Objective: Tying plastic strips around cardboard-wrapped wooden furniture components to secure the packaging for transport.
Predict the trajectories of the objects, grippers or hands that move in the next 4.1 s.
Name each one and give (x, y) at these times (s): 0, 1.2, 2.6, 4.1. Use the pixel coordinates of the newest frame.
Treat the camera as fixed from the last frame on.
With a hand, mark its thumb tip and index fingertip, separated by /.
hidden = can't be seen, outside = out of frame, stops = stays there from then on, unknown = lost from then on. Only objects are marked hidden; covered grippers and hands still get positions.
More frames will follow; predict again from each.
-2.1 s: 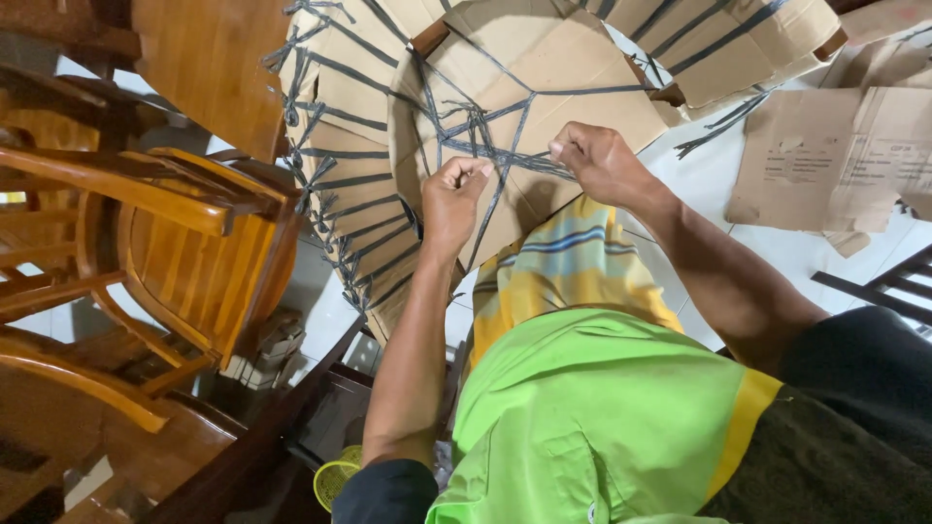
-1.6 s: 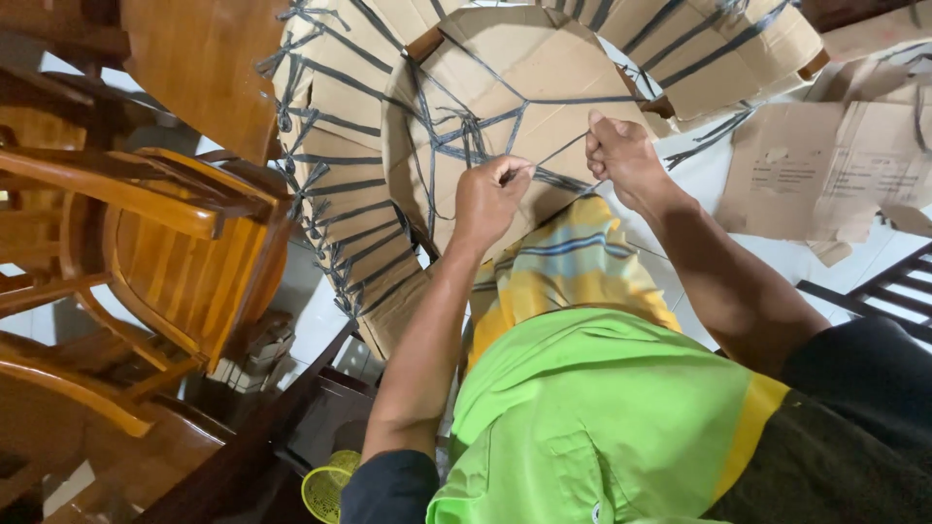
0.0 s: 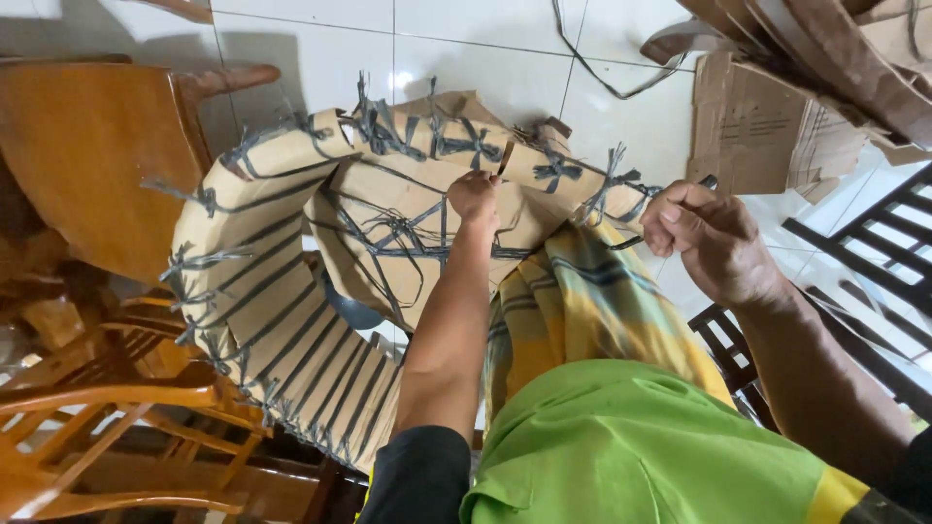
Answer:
black plastic strip: (626, 243) hidden (545, 126) (482, 240)
left hand: (495, 209)/(487, 196) (492, 243)/(470, 226) (501, 221)/(494, 219) (489, 275)/(487, 299)
right hand: (665, 214)/(653, 229) (525, 81)/(531, 118) (541, 81)/(532, 91) (527, 193)/(538, 202)

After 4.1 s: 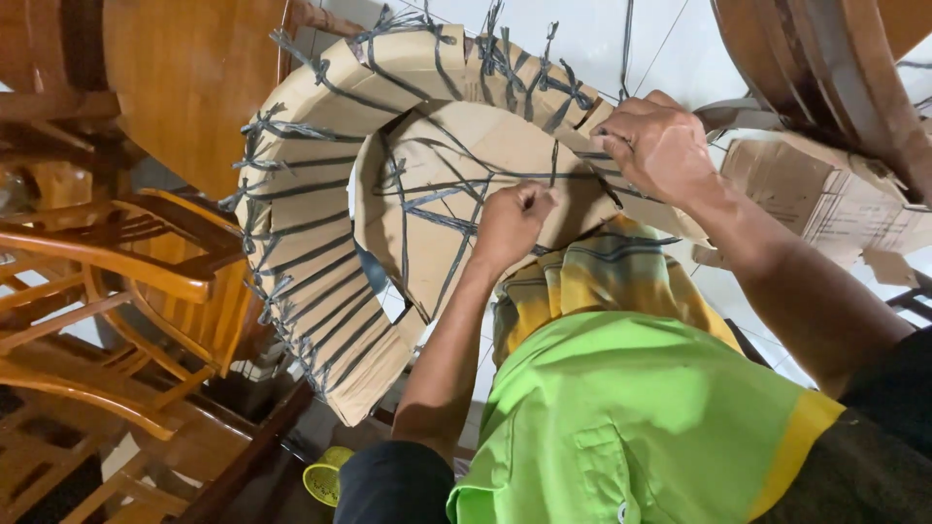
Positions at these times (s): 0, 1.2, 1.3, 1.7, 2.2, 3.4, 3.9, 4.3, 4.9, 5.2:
black plastic strip: (555, 163) (600, 114) (583, 110) (565, 114) (554, 124) (580, 122) (576, 103) (593, 116) (599, 103) (588, 103)
left hand: (552, 194)/(543, 215) (612, 80)/(628, 121) (592, 72)/(606, 118) (561, 86)/(580, 124) (517, 149)/(531, 128) (566, 121)/(570, 117) (545, 109)/(557, 90) (594, 134)/(604, 116) (599, 114)/(607, 99) (600, 121)/(606, 121)
right hand: (605, 133)/(611, 145) (587, 129)/(583, 148) (585, 131)/(578, 144) (581, 121)/(572, 144) (597, 108)/(603, 133) (582, 121)/(588, 147) (600, 109)/(602, 140) (600, 106)/(598, 130) (605, 113)/(602, 112) (593, 114)/(589, 103)

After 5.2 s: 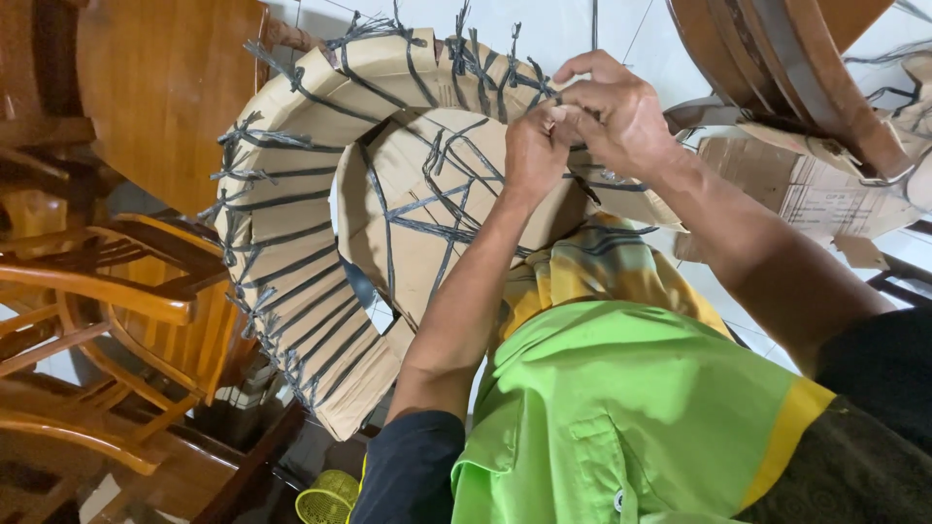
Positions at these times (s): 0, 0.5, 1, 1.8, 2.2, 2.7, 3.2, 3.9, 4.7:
black plastic strip: (555, 99) (562, 102) (552, 117) (563, 121) (578, 124) (570, 124) (588, 100) (588, 95) (573, 99)
left hand: (568, 118)/(574, 118) (557, 97)/(573, 126) (542, 99)/(562, 124) (572, 143)/(568, 145) (573, 145)/(572, 157) (549, 156)/(548, 169) (563, 111)/(571, 123) (586, 99)/(586, 110) (568, 97)/(571, 107)
right hand: (557, 105)/(554, 97) (581, 102)/(566, 81) (572, 104)/(571, 130) (573, 115)/(570, 123) (580, 95)/(582, 99) (588, 79)/(597, 79) (614, 65)/(631, 79) (605, 44)/(585, 70) (581, 99)/(578, 105)

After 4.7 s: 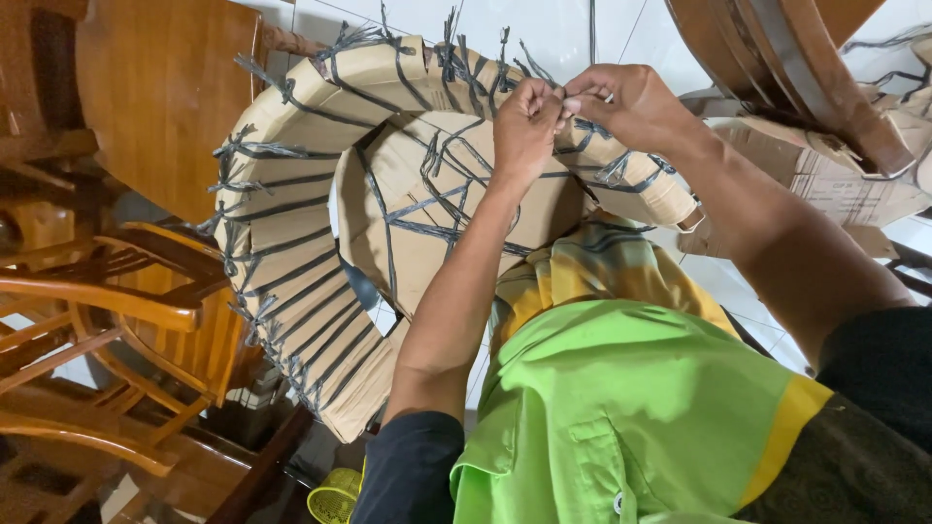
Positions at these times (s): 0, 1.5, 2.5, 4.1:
left hand: (558, 96)/(560, 107) (557, 115)/(549, 95) (559, 118)/(548, 117) (289, 328)/(240, 338)

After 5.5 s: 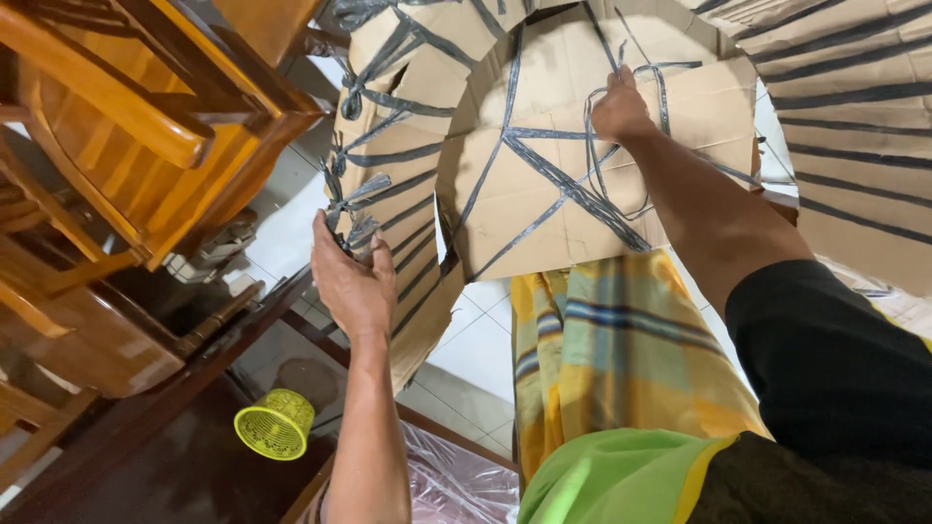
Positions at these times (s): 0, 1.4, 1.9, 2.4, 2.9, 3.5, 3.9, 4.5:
black plastic strip: (619, 124) (492, 308) (459, 334) (477, 314) (525, 278) (545, 242) (643, 237) (601, 184)
left hand: (374, 235)/(315, 215) (478, 293)/(482, 301) (395, 280)/(406, 279) (406, 273)/(416, 271) (442, 253)/(452, 255) (460, 216)/(469, 219) (453, 213)/(460, 197) (495, 336)/(503, 333)
right hand: (604, 105)/(615, 76) (510, 338)/(498, 320) (504, 375)/(493, 370) (526, 330)/(533, 337) (583, 305)/(580, 294) (608, 262)/(597, 258) (638, 190)/(633, 186) (597, 139)/(586, 142)

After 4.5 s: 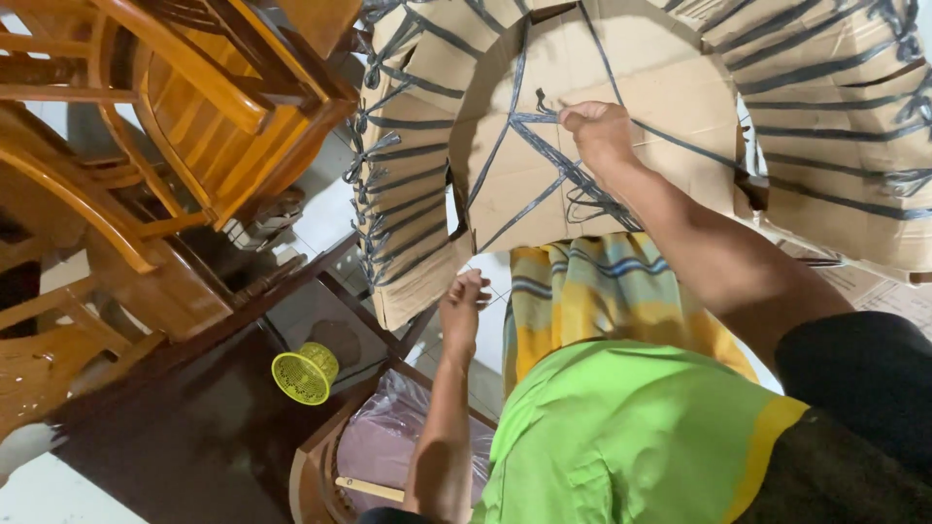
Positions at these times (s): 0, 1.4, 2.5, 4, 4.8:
black plastic strip: (568, 153) (489, 141) hidden hidden (433, 21)
left hand: (475, 275)/(484, 275) (416, 251)/(425, 237) (337, 183)/(339, 173) (467, 24)/(479, 35) outside
right hand: (565, 115)/(556, 117) (489, 82)/(479, 76) (467, 66)/(469, 73) (596, 108)/(588, 116) (526, 82)/(514, 88)

